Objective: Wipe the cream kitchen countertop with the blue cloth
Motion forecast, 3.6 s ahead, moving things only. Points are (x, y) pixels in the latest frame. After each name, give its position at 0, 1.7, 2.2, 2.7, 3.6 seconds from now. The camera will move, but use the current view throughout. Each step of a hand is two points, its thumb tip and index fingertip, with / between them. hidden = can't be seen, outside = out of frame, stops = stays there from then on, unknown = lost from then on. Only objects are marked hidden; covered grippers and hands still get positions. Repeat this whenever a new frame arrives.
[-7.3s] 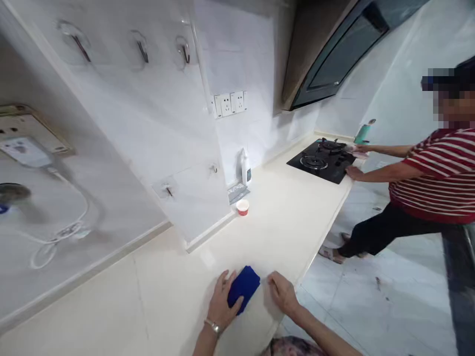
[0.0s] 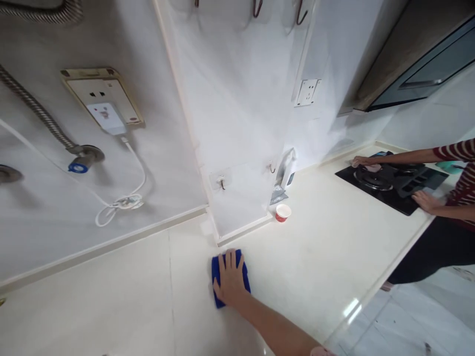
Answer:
blue cloth: (230, 278) (200, 233) (201, 266) (225, 304) (219, 293)
right hand: (213, 279)/(220, 254) (190, 241)/(194, 222) (191, 282)/(194, 253) (238, 316)/(230, 292) (304, 309)/(294, 303)

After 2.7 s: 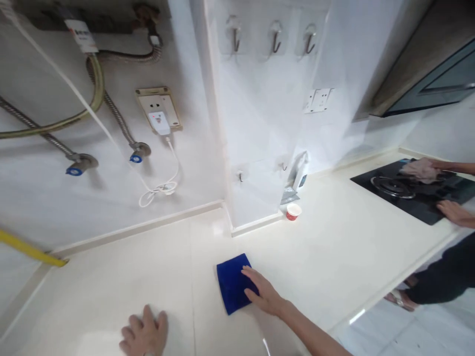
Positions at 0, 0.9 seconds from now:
blue cloth: (237, 283) (231, 274)
right hand: (247, 294)/(241, 274) (309, 298)/(299, 292)

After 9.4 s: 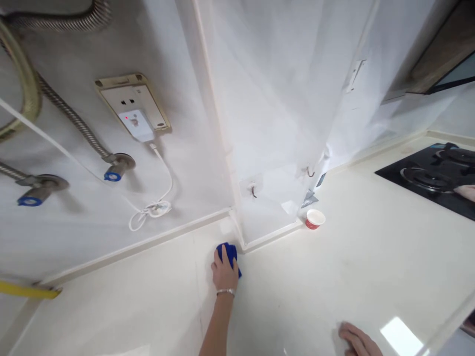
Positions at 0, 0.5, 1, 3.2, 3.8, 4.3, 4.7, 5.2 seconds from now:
blue cloth: (229, 260) (228, 224) (228, 251) outside outside outside outside (365, 346)
left hand: (231, 259)/(224, 246) (230, 225)/(228, 216) (231, 254)/(230, 240) outside outside/(332, 338) unknown

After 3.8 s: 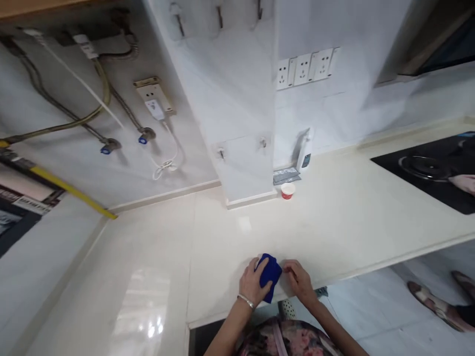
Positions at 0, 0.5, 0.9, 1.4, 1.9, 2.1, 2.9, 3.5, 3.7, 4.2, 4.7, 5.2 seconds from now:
blue cloth: (268, 276) (264, 272) (261, 268) (282, 260) (279, 258) (273, 256) (275, 250) (285, 252) (288, 253) (290, 246) (267, 215) (234, 228)
right hand: (289, 270)/(285, 271) (287, 269)/(284, 267) (269, 257)/(269, 251) (283, 249)/(286, 252) (284, 250)/(279, 250) (285, 245)/(281, 245) (256, 262)/(254, 244) unknown

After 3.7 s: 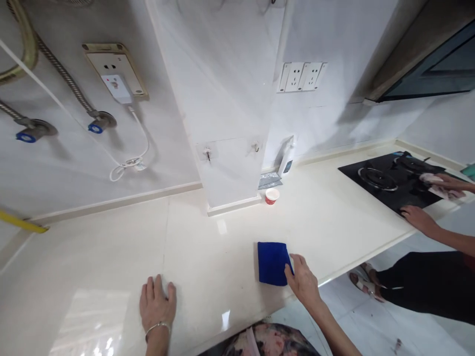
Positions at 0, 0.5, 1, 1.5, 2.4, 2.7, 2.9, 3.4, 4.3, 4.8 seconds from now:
blue cloth: (274, 263) (275, 255) (250, 222) (216, 239) (320, 245) (259, 261) (257, 279) (280, 232) (215, 298) (210, 318)
left hand: (169, 284)/(157, 278) (168, 286)/(157, 279) (167, 288)/(156, 280) (166, 288)/(156, 280) (170, 284)/(159, 277) (170, 284)/(159, 276) (170, 284)/(159, 277) (169, 287)/(158, 278) (169, 296)/(163, 284) outside
right hand: (285, 264)/(283, 253) (263, 261)/(261, 243) (237, 222)/(246, 210) (199, 258)/(201, 235) (307, 239)/(314, 228) (248, 268)/(249, 245) (252, 292)/(246, 266) (270, 228)/(277, 217) (211, 321)/(194, 296) (213, 343)/(184, 334)

